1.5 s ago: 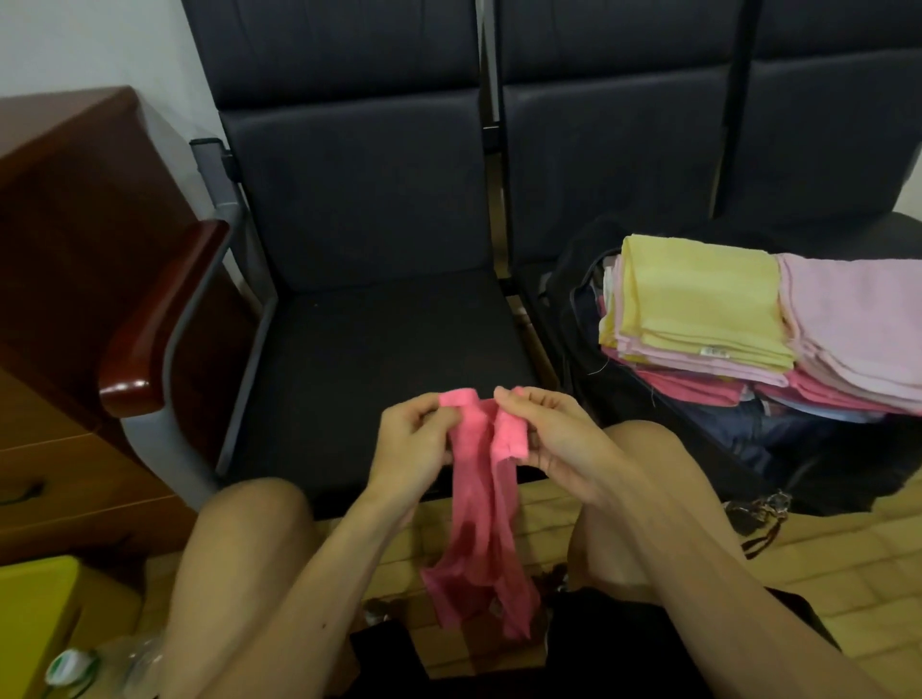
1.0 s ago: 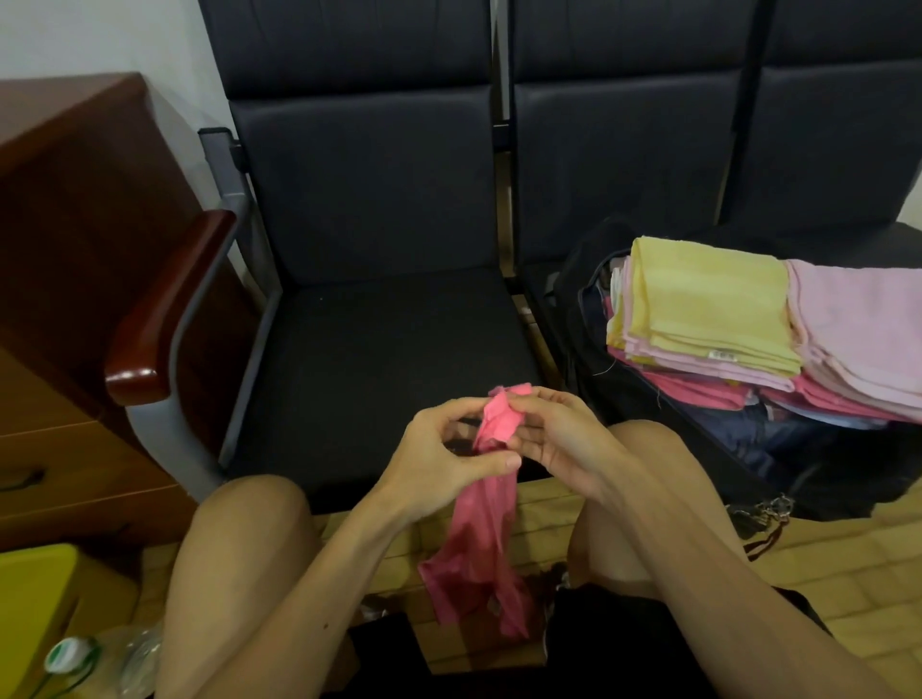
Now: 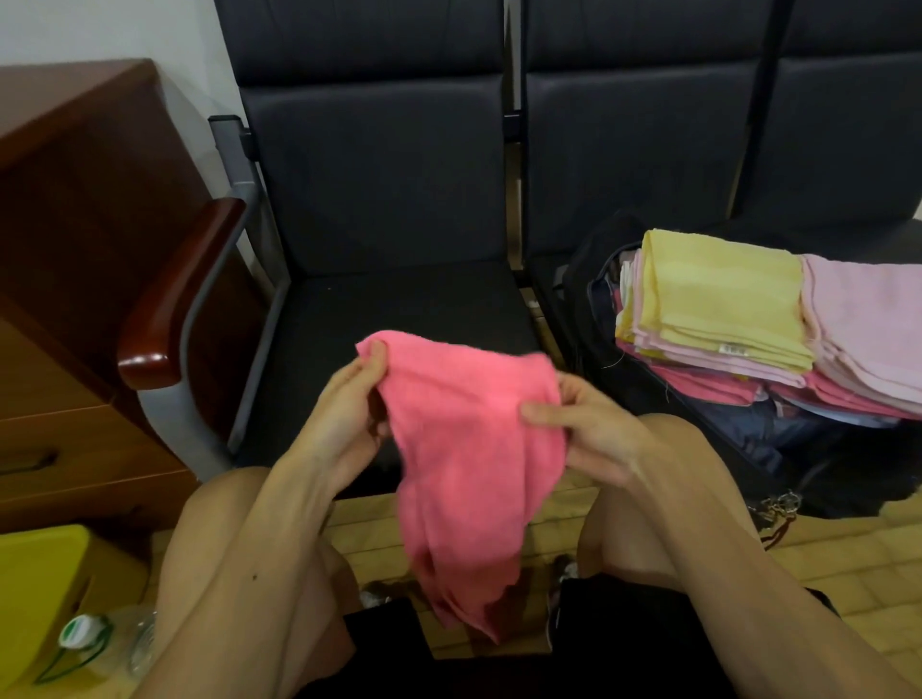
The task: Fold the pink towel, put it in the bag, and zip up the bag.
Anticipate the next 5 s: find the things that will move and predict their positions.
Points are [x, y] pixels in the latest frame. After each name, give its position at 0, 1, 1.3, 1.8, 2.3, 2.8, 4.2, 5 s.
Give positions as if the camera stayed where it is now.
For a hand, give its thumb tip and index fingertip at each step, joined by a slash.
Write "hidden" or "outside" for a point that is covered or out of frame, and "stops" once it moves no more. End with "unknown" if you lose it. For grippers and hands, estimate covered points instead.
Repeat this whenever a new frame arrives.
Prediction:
bright pink towel: [468, 461] [552, 457] [492, 526] [480, 537] [451, 504] [461, 515] [477, 499] [486, 488]
left hand: [391, 344]/[424, 359] [560, 505]/[552, 485] [498, 434]/[523, 451] [493, 451]/[507, 456] [427, 391]/[437, 412] [423, 415]/[443, 435] [446, 478]/[449, 452] [436, 456]/[428, 456]
right hand: [513, 433]/[492, 398] [577, 351]/[561, 344] [554, 401]/[540, 425] [506, 456]/[492, 464] [503, 484]/[511, 483] [521, 429]/[484, 439] [523, 446]/[531, 412] [549, 428]/[539, 421]

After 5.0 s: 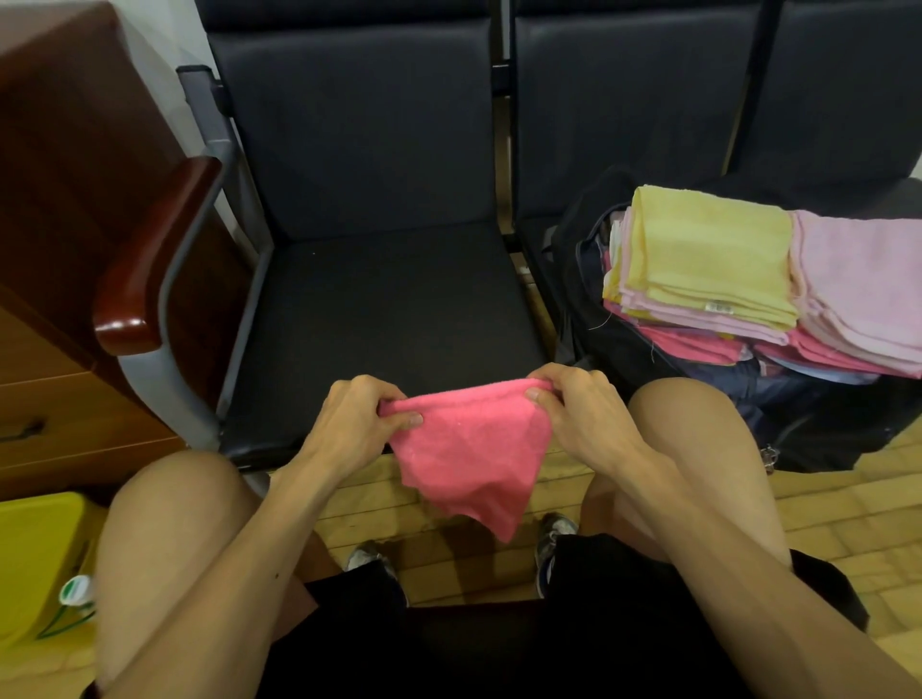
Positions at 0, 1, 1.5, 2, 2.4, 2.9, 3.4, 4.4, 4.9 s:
bright pink towel: [471, 447] [435, 438] [457, 429] [493, 433] [465, 432] [514, 412] [685, 302] [716, 229] [734, 223]
left hand: [421, 417]/[414, 416] [406, 308]/[440, 317] [364, 330]/[386, 350] [448, 367]/[418, 336] [417, 358]/[416, 342] [472, 379]/[465, 317] [644, 228]/[615, 213] [680, 183]/[662, 185] [749, 167]/[757, 155]
right hand: [533, 387]/[524, 381] [483, 448]/[453, 406] [497, 407]/[456, 399] [518, 400]/[500, 372] [513, 403]/[516, 351] [575, 358]/[578, 328] [702, 381]/[679, 322] [754, 208]/[758, 213] [796, 247]/[861, 240]

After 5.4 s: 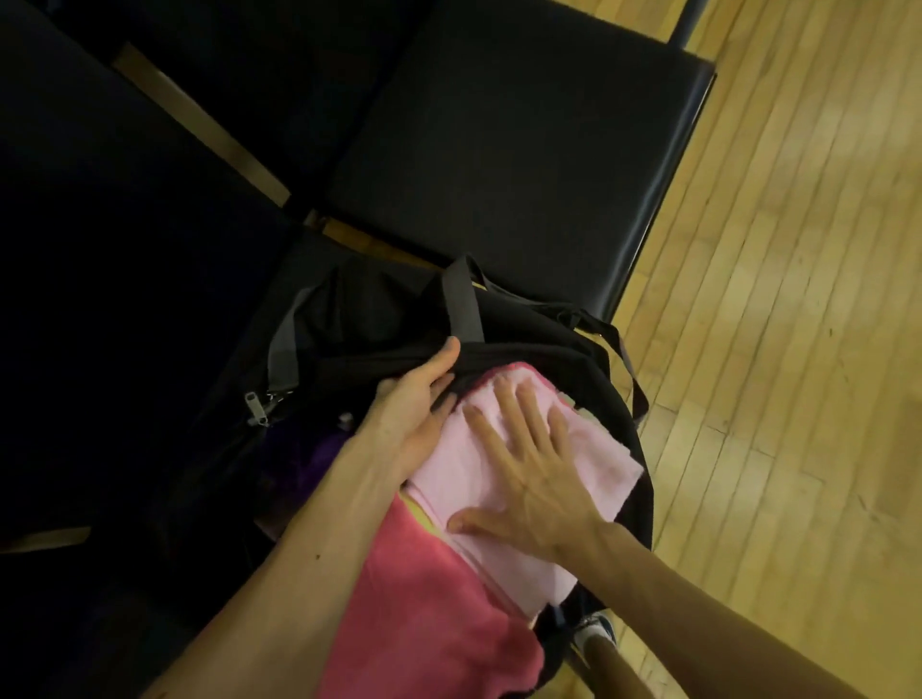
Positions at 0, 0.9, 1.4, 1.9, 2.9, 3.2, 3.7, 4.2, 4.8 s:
black duffel bag: [454, 468] [455, 472] [443, 485] [431, 498] [445, 459] [434, 451] [436, 457] [433, 453] [445, 446]
left hand: [460, 348]/[460, 349] [517, 341]/[511, 354] unknown
right hand: [443, 521]/[468, 402] [672, 486]/[637, 452] unknown

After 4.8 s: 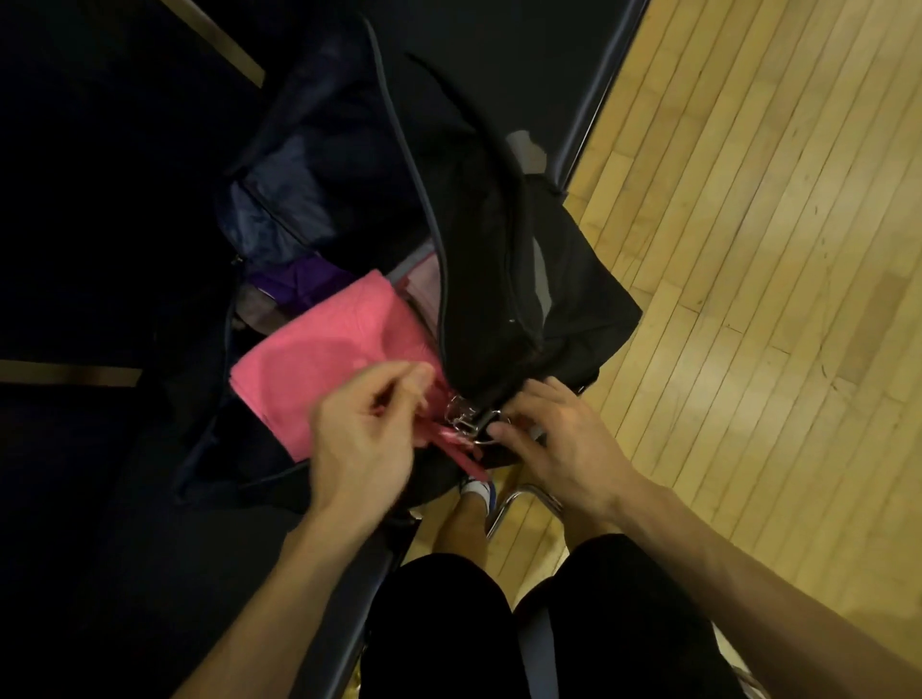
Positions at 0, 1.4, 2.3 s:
black duffel bag: [411, 288] [336, 331] [297, 293]
left hand: [425, 372]/[440, 381] [187, 267]/[225, 293] outside/[31, 170]
right hand: [488, 422]/[499, 427] [306, 447]/[376, 386] [264, 382]/[238, 364]

